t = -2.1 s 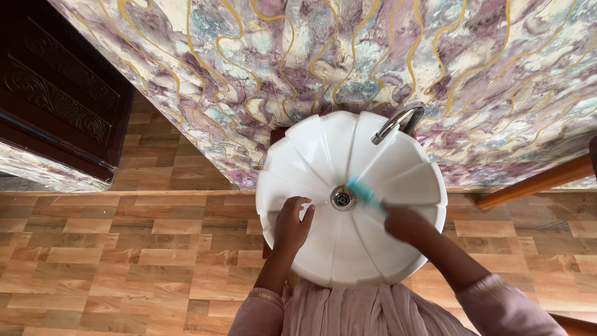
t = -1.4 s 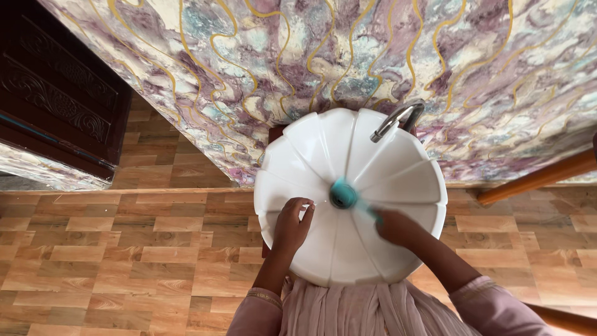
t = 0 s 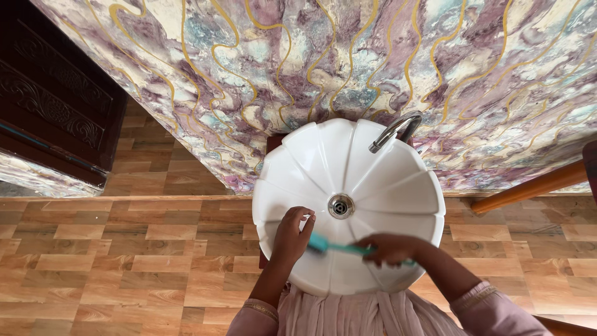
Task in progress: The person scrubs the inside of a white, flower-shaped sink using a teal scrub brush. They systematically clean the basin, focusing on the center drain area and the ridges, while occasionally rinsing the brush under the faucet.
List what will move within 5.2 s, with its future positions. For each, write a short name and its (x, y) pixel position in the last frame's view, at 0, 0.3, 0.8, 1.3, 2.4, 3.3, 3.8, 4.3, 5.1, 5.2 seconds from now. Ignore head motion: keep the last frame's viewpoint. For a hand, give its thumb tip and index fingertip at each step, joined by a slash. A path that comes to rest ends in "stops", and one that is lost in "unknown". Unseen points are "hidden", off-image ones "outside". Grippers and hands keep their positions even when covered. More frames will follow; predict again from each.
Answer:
teal scrub brush: (356, 250) (356, 250) (359, 210) (336, 219) (355, 208) (312, 187) (307, 198) (374, 241) (300, 179) (301, 159)
left hand: (314, 216)/(312, 212) (313, 216)/(311, 213) (309, 212)/(306, 214) (309, 210)/(304, 215) (349, 215)/(353, 206) (320, 190)/(317, 179) (312, 200)/(309, 188) (365, 250)/(371, 232) (309, 180)/(307, 167) (311, 172)/(305, 155)
right hand: (370, 255)/(355, 240) (374, 244)/(361, 228) (350, 233)/(355, 219) (346, 233)/(348, 224) (383, 200)/(389, 186) (417, 288)/(422, 282) (403, 309)/(402, 300) (392, 298)/(386, 289) (395, 270)/(378, 259) (393, 248)/(379, 236)

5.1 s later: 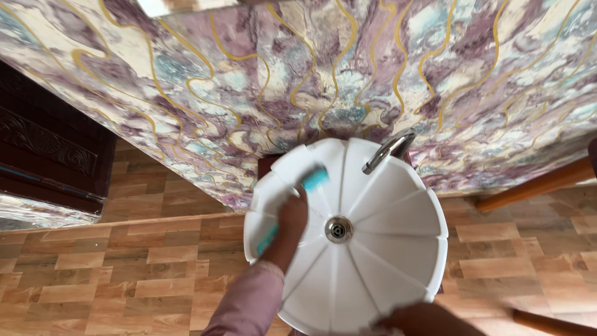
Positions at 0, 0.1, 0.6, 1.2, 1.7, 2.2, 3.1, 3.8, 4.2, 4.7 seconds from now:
teal scrub brush: (293, 204) (292, 185) (303, 167) (330, 166) (348, 204) (326, 192) (398, 271) (396, 258) (345, 233) (289, 231)
left hand: (303, 205)/(299, 191) (303, 197)/(297, 180) (314, 166)/(307, 154) (328, 157)/(323, 152) (350, 203)/(344, 190) (335, 187)/(327, 176) (400, 278)/(390, 270) (388, 265)/(387, 251) (351, 236)/(349, 232) (303, 234)/(301, 232)
right hand: (396, 310)/(378, 297) (392, 284)/(377, 270) (401, 239)/(395, 233) (398, 243)/(394, 238) (398, 245)/(394, 240) (400, 244)/(395, 239) (425, 241)/(417, 237) (419, 242)/(412, 237) (416, 248)/(409, 242) (402, 249)/(395, 243)

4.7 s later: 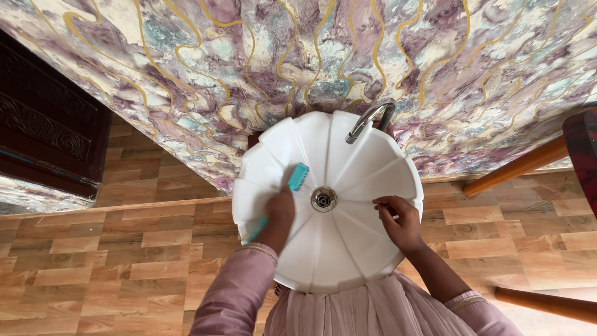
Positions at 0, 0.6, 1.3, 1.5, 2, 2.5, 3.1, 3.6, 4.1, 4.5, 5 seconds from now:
teal scrub brush: (280, 198) (326, 205) (352, 219) (380, 210) (375, 229) (367, 248) (344, 260) (358, 222) (369, 217) (379, 240) (370, 242)
left hand: (293, 201)/(291, 199) (325, 198)/(327, 196) (289, 191)/(279, 181) (288, 192)/(276, 182) (287, 202)/(277, 187) (286, 201)/(276, 182) stops
right hand: (381, 206)/(376, 201) (333, 225)/(337, 215) (370, 235)/(361, 210) (386, 234)/(376, 210) (393, 240)/(380, 225) (398, 250)/(381, 239) (378, 255)/(369, 244) (379, 242)/(370, 220) (382, 227)/(382, 219) (405, 238)/(408, 248) (375, 243)/(371, 237)

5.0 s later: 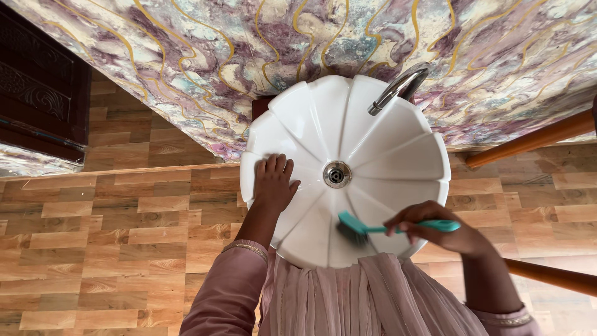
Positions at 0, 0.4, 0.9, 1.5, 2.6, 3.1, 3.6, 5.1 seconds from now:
teal scrub brush: (392, 229) (380, 221) (388, 232) (369, 205) (359, 179) (359, 193) (349, 210) (348, 203)
left hand: (298, 182)/(287, 160) (298, 183)/(287, 161) (298, 182)/(287, 160) (298, 182)/(288, 160) (308, 194)/(299, 158) (316, 199)/(309, 161) (319, 194)/(308, 156) (321, 194)/(311, 156)
right hand: (398, 230)/(393, 223) (393, 242)/(387, 225) (404, 238)/(394, 231) (377, 226)/(367, 217) (355, 200)/(360, 191) (364, 206)/(361, 194) stops

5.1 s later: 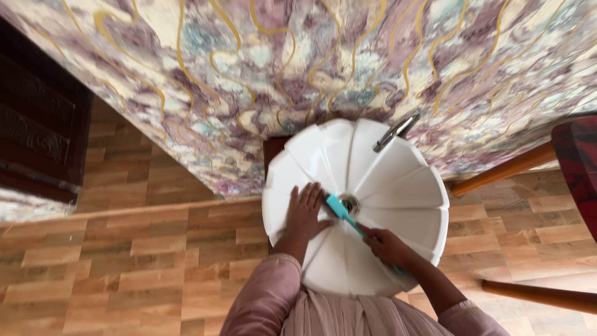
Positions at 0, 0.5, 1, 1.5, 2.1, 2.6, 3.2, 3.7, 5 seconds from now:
teal scrub brush: (359, 230) (380, 216) (372, 217) (367, 232) (377, 218) (368, 230) (370, 227) (380, 189) (377, 224)
right hand: (371, 231)/(367, 218) (381, 226)/(379, 210) (375, 227)/(371, 210) (378, 229)/(371, 221) (383, 228)/(374, 214) (381, 222)/(375, 214) (381, 226)/(375, 214) (378, 204)/(377, 190) (390, 228)/(383, 224)

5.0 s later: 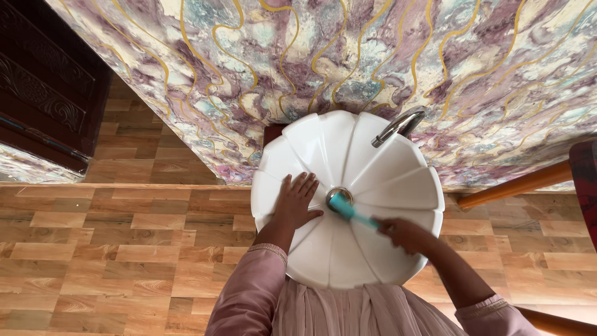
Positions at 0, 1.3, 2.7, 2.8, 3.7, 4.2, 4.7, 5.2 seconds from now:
teal scrub brush: (370, 222) (392, 210) (363, 228) (385, 207) (388, 201) (367, 220) (362, 198) (382, 176)
right hand: (382, 227)/(377, 223) (387, 226)/(386, 208) (371, 237)/(364, 219) (377, 226)/(373, 207) (380, 224)/(376, 204) (371, 230)/(364, 211) (370, 204)/(368, 187) (372, 197)/(370, 183)

